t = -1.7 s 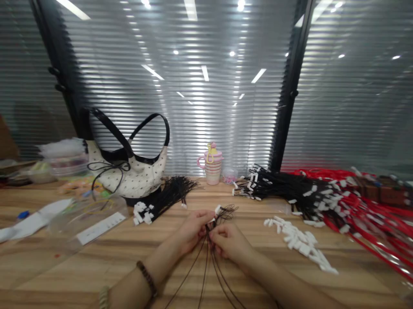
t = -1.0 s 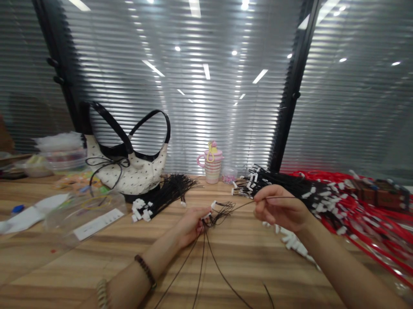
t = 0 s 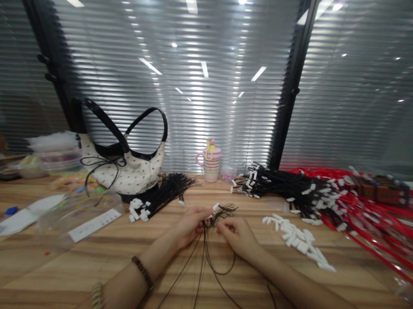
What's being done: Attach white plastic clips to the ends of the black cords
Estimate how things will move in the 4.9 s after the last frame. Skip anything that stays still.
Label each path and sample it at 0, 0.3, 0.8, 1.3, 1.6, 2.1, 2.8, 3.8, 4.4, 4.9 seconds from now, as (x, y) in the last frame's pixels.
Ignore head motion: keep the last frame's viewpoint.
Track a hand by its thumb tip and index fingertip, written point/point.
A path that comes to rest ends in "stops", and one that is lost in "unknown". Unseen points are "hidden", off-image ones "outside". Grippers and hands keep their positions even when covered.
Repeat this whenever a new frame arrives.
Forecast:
bunch of black cords with white clips: (211, 223) (212, 223) (212, 223) (214, 224) (214, 224) (203, 212) (225, 223) (215, 221) stops
left hand: (215, 210)/(213, 218) (216, 211)/(214, 218) (216, 210)/(215, 218) (218, 212)/(215, 222) (219, 214)/(215, 224) (201, 193)/(199, 196) (225, 224)/(220, 231) (219, 212)/(215, 220) (217, 210)/(213, 218) (216, 209)/(212, 218)
right hand: (218, 224)/(217, 236) (219, 226)/(218, 238) (220, 222)/(222, 227) (224, 224)/(225, 231) (223, 225)/(224, 231) (216, 227)/(213, 232) (242, 196)/(227, 199) (207, 236)/(206, 247) (214, 235)/(212, 231) (219, 238)/(215, 235)

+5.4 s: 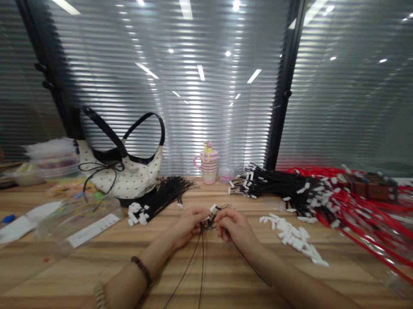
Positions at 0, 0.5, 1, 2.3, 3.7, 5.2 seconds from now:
left hand: (212, 211)/(210, 220) (211, 211)/(208, 221) (211, 212)/(211, 221) (205, 206)/(205, 208) (203, 205)/(203, 207) (211, 207)/(209, 215)
right hand: (221, 224)/(217, 222) (220, 227)/(216, 225) (223, 217)/(214, 216) (228, 200)/(230, 217) (229, 200)/(233, 216) (223, 221)/(220, 223)

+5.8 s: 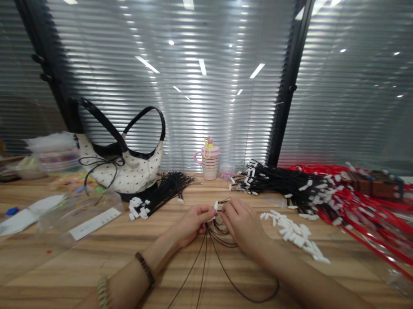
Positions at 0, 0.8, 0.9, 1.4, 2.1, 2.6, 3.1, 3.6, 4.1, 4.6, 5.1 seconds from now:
left hand: (218, 211)/(217, 217) (217, 215)/(217, 219) (217, 216)/(217, 219) (216, 216)/(217, 221) (220, 215)/(219, 225) (220, 216)/(217, 226) (221, 218)/(218, 229) (219, 215)/(216, 227) (218, 212)/(217, 224) stops
right hand: (225, 213)/(224, 215) (222, 217)/(223, 224) (221, 216)/(222, 224) (219, 218)/(222, 223) (222, 214)/(228, 225) (222, 214)/(232, 226) (223, 218)/(233, 229) (222, 213)/(227, 230) (224, 208)/(229, 229) (224, 208)/(229, 229) (221, 215)/(219, 222)

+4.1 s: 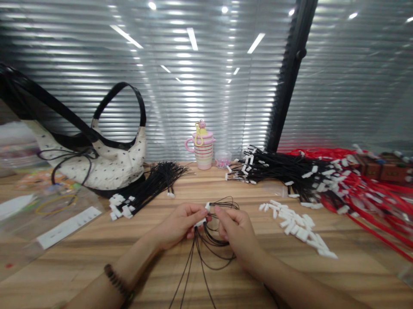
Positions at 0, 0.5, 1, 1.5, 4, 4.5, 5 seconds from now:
right hand: (217, 207)/(223, 229) (217, 207)/(224, 230) (213, 214)/(212, 221) (214, 215)/(211, 217) unknown

